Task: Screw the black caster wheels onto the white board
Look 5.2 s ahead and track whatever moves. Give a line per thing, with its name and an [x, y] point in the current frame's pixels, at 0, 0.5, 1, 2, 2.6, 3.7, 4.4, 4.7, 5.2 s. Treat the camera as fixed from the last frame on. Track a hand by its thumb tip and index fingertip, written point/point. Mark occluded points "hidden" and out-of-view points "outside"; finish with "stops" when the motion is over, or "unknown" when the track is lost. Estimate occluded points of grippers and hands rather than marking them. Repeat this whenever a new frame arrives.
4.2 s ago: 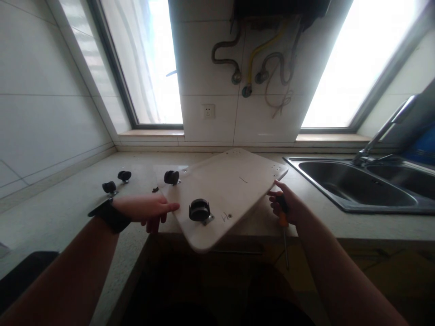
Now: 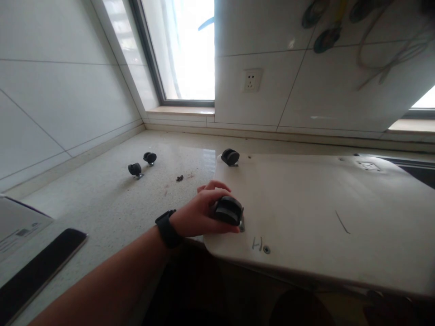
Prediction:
orange and black screwdriver: hidden hidden hidden [279, 168] [265, 167] [264, 169] [268, 165] [263, 166] [255, 161]
left hand: [237, 237]/[237, 209] [241, 235]/[239, 206] [232, 286]/[221, 192] [237, 280]/[218, 190] [238, 279]/[219, 191] [237, 277]/[216, 188] [238, 275]/[214, 185] stops

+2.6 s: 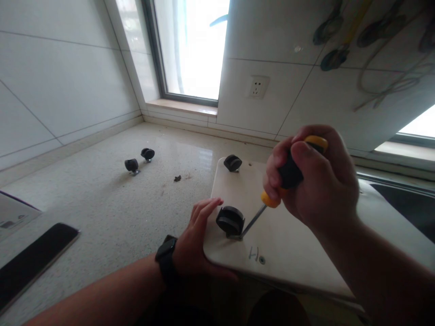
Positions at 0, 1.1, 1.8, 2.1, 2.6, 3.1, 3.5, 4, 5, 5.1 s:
orange and black screwdriver: [274, 195] [265, 184] [270, 183] [273, 194] [258, 178] [286, 171] [282, 178] [272, 173] [255, 171] [253, 173]
left hand: [231, 285]/[220, 201] [230, 284]/[218, 198] [231, 282]/[216, 195] [232, 281]/[216, 195] [232, 281]/[216, 194] stops
right hand: [292, 143]/[304, 145] [268, 147]/[276, 153] [276, 146]/[286, 145] [279, 170]/[305, 142] [254, 147]/[270, 138] [295, 135]/[307, 137] [300, 142]/[316, 141] [281, 140]/[288, 145] [260, 137]/[266, 139] [259, 138]/[264, 140]

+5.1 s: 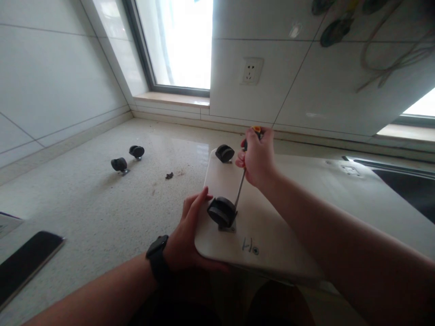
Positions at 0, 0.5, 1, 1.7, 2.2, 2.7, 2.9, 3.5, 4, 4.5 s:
orange and black screwdriver: [245, 167] [241, 169] [240, 169] [247, 167] [277, 154] [278, 153] [276, 151] [273, 151] [274, 148] [283, 146]
small black screw: hidden hidden hidden hidden hidden hidden hidden [164, 176] [196, 175] [232, 179]
left hand: [225, 282]/[204, 189] [226, 282]/[202, 187] [227, 280]/[202, 186] [206, 295]/[199, 185] [164, 180]/[165, 172] [165, 179]/[165, 179] [166, 179]/[166, 179] [166, 176]/[165, 175] [196, 176]/[193, 168] [226, 184]/[227, 161]
right hand: [250, 128]/[256, 129] [243, 135]/[247, 136] [239, 138]/[243, 140] [253, 136]/[256, 139] [289, 130]/[292, 133] [293, 132]/[288, 133] [295, 131]/[289, 132] [295, 131]/[287, 135] [297, 125]/[290, 131] [325, 118]/[307, 125]

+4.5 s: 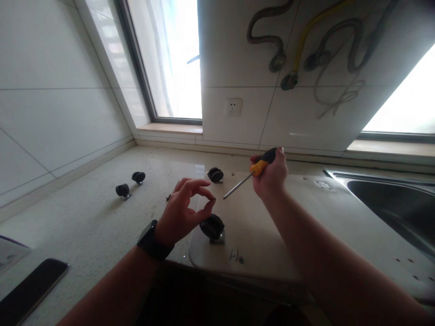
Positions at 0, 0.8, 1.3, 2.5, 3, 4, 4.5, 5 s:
orange and black screwdriver: [258, 168] [257, 168] [258, 167] [253, 182] [244, 189] [225, 192] [226, 195] [228, 200]
small black screw: [215, 198] [213, 198] [213, 196] [224, 228] [222, 231] [228, 257] [224, 268] [224, 275]
left hand: [212, 202]/[209, 185] [210, 203]/[208, 177] [211, 201]/[207, 178] [215, 211]/[218, 211] [217, 210]/[220, 211] [234, 214]/[227, 206] [231, 212]/[232, 207] [233, 214]/[233, 212]
right hand: [282, 147]/[272, 153] [287, 146]/[276, 152] [289, 145]/[276, 152] [267, 151]/[271, 152] [252, 158]/[255, 155] [204, 185]/[223, 154] [218, 180]/[220, 155] [236, 180]/[214, 150]

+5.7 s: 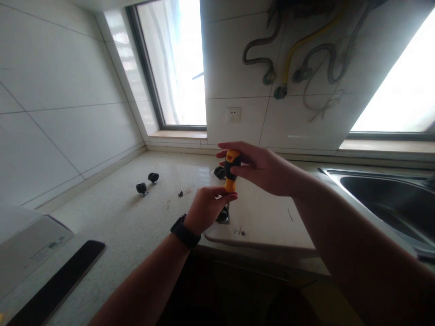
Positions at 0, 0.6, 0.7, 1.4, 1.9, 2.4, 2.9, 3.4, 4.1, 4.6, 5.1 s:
white board: [284, 208] [284, 208] [284, 208] [284, 208] [284, 208] [284, 208] [284, 208] [284, 208] [280, 212] [280, 211] [275, 216]
left hand: [238, 196]/[238, 194] [237, 196]/[233, 197] [236, 195]/[233, 196] [235, 195]/[235, 196] [236, 196]/[238, 198] [238, 197]/[237, 197] [234, 195]/[236, 194] [206, 195]/[213, 193] [211, 203]/[222, 204] [208, 207]/[226, 207] [208, 206]/[225, 206]
right hand: [230, 169]/[218, 149] [230, 167]/[220, 152] [229, 169]/[221, 152] [229, 174]/[221, 151] [233, 173]/[220, 150] [224, 168]/[235, 157] [225, 172]/[222, 152] [234, 173]/[220, 144] [233, 171]/[223, 148] [235, 169]/[227, 151] [225, 168]/[236, 156]

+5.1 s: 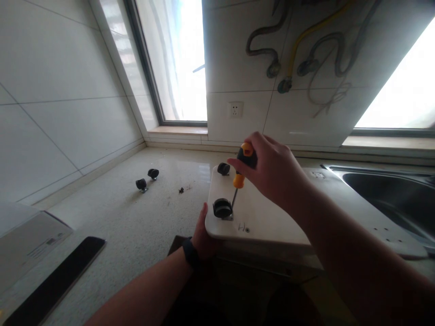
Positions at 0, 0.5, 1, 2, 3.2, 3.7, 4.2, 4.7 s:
white board: [282, 212] [285, 204] stops
right hand: [229, 162]/[241, 150] [236, 161]/[227, 147] [231, 155]/[230, 146] [240, 165]/[232, 148] [227, 169]/[232, 143] [239, 159]/[226, 140] [229, 161]/[245, 148] [236, 165]/[228, 146]

